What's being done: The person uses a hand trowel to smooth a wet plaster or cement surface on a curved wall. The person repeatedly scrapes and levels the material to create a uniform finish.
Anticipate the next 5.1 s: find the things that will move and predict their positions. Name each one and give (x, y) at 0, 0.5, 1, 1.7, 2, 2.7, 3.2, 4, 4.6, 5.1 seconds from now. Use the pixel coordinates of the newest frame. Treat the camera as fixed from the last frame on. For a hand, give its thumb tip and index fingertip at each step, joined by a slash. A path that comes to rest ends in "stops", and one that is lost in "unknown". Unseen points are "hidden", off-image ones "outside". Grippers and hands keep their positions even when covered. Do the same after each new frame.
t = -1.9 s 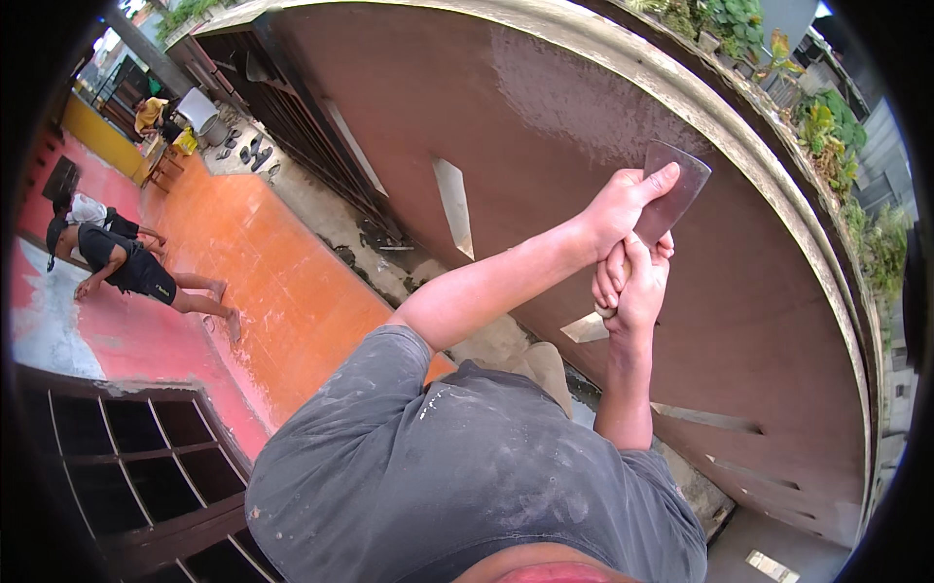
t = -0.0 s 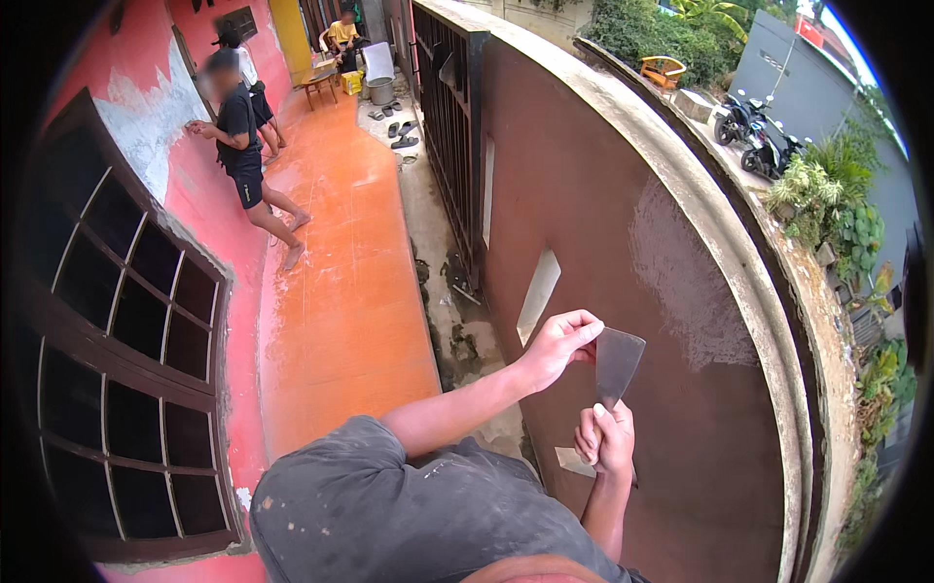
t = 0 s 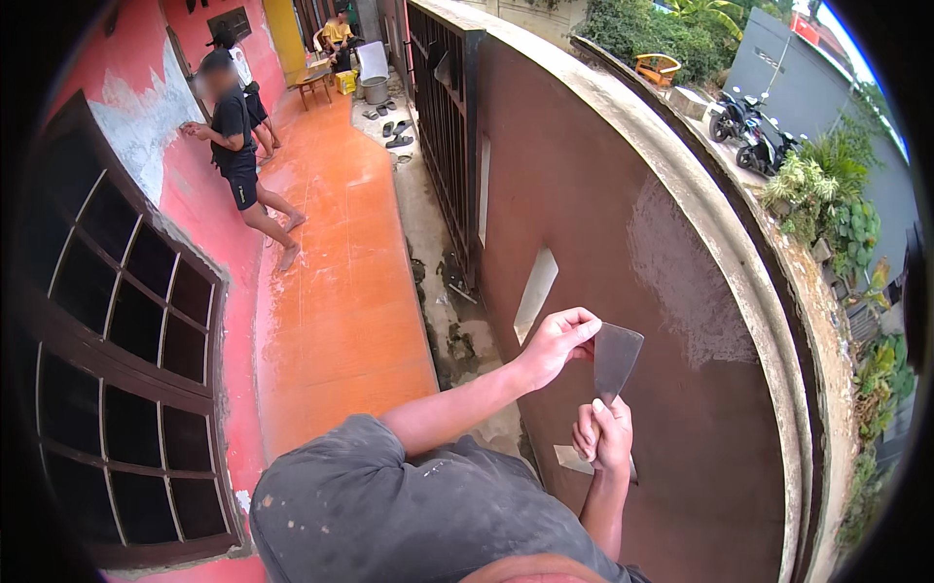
metal scraper with wooden handle: (609, 382) (600, 339) (614, 373) (649, 367) (645, 370) (647, 359) (640, 363) (637, 366) (652, 356) (652, 331)
left hand: (594, 322)/(599, 331) (542, 375)/(566, 363) (569, 360)/(591, 353) (684, 352)/(672, 369) (682, 358)/(669, 373) (685, 351)/(668, 365) (680, 355)/(664, 368) (675, 353)/(659, 365) (689, 341)/(673, 356) (689, 304)/(677, 326)
right hand: (602, 400)/(589, 400) (591, 347)/(583, 341) (616, 378)/(599, 372) (644, 382)/(624, 381) (642, 389)/(635, 393) (637, 380)/(621, 369) (630, 380)/(613, 375) (618, 374)/(598, 387) (635, 367)/(614, 382) (638, 340)/(621, 346)

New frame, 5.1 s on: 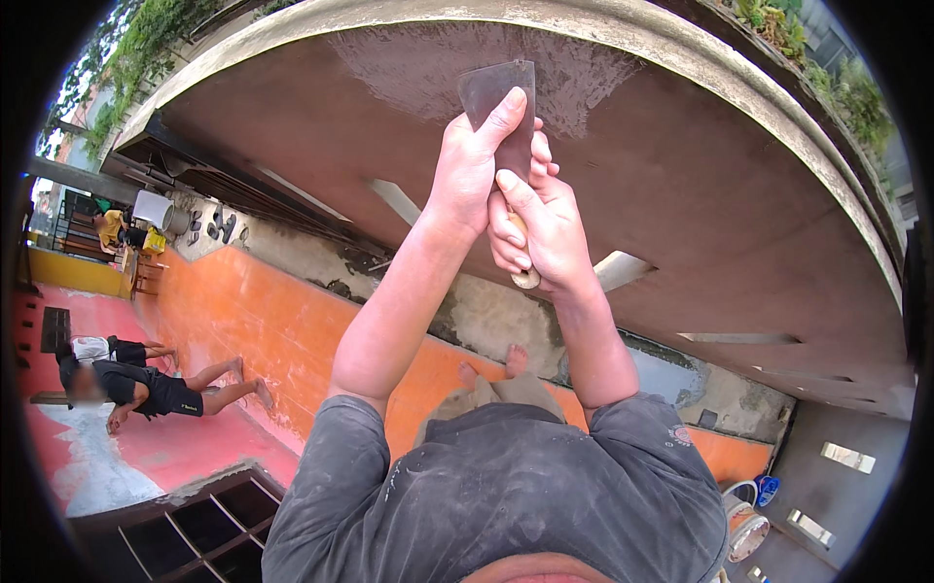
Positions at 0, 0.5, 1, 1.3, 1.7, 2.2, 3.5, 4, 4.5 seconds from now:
metal scraper with wooden handle: (511, 156) (577, 142) (550, 231) (430, 334) (435, 381) (563, 348) (448, 165) (418, 153) (417, 158)
left hand: (514, 93)/(531, 123) (477, 227)/(504, 235) (368, 287)/(389, 290) (367, 311)/(358, 280) (406, 337)/(405, 333) (460, 318)/(457, 318) (423, 134)/(464, 141) (398, 79)/(459, 121) (413, 91)/(463, 129)
right hand: (509, 178)/(500, 202) (587, 150)/(561, 141) (550, 245)/(530, 226) (430, 358)/(423, 326) (446, 404)/(439, 363) (562, 375)/(547, 356) (434, 183)/(427, 172) (413, 185)/(407, 202) (409, 190)/(405, 212)

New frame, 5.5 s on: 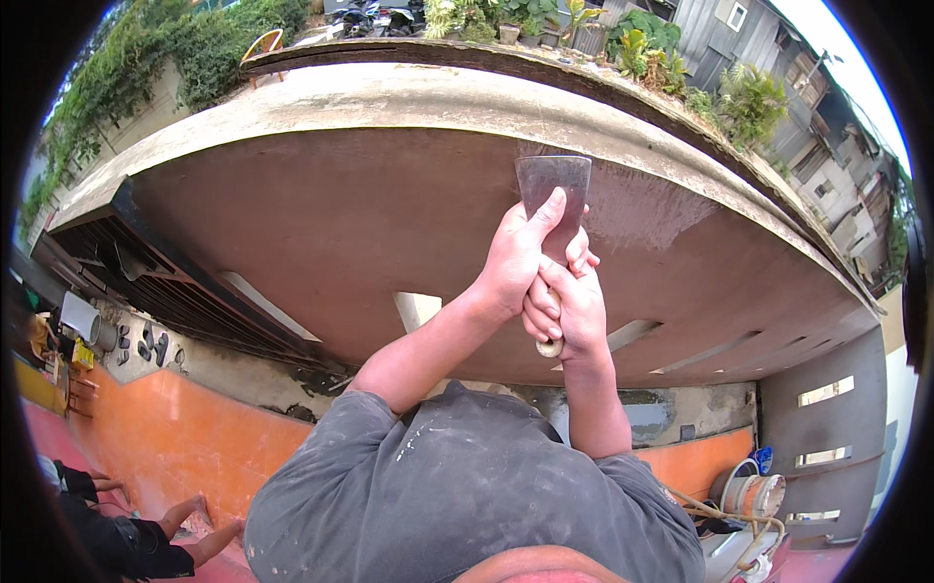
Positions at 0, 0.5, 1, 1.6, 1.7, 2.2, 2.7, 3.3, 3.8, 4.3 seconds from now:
metal scraper with wooden handle: (555, 239) (549, 206) (527, 264) (635, 326) (661, 328) (649, 293) (638, 284) (651, 285) (644, 293) (632, 296)
left hand: (552, 193)/(575, 220) (556, 151)/(581, 181) (532, 220)/(552, 240) (576, 357)/(578, 368) (584, 363)/(582, 376) (641, 310)/(607, 268) (621, 282)/(635, 250) (672, 274)/(685, 263) (654, 287)/(648, 292) (648, 297)/(653, 296)
right hand: (547, 260)/(553, 285) (537, 233)/(539, 256) (516, 280)/(522, 305) (631, 334)/(618, 333) (653, 335)/(640, 337) (649, 304)/(636, 300) (645, 291)/(624, 281) (655, 318)/(638, 302) (646, 325)/(633, 320) (634, 337)/(620, 328)

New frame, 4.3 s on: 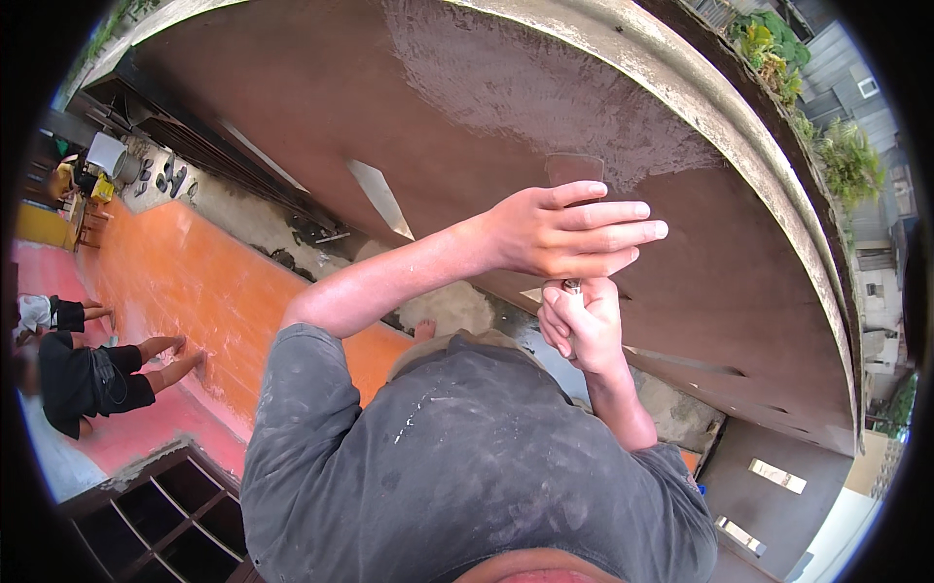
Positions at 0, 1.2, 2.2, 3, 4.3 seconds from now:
metal scraper with wooden handle: (574, 240) (609, 262) (598, 241) (599, 248) (562, 261)
left hand: (598, 251)/(604, 253) (583, 188)/(608, 244) (569, 179)/(607, 238) (590, 186)/(605, 233) (554, 325)/(547, 269)
right hand: (552, 292)/(541, 272) (589, 305)/(577, 297) (571, 293)/(574, 314) (572, 291)/(579, 320) (545, 285)/(587, 240)

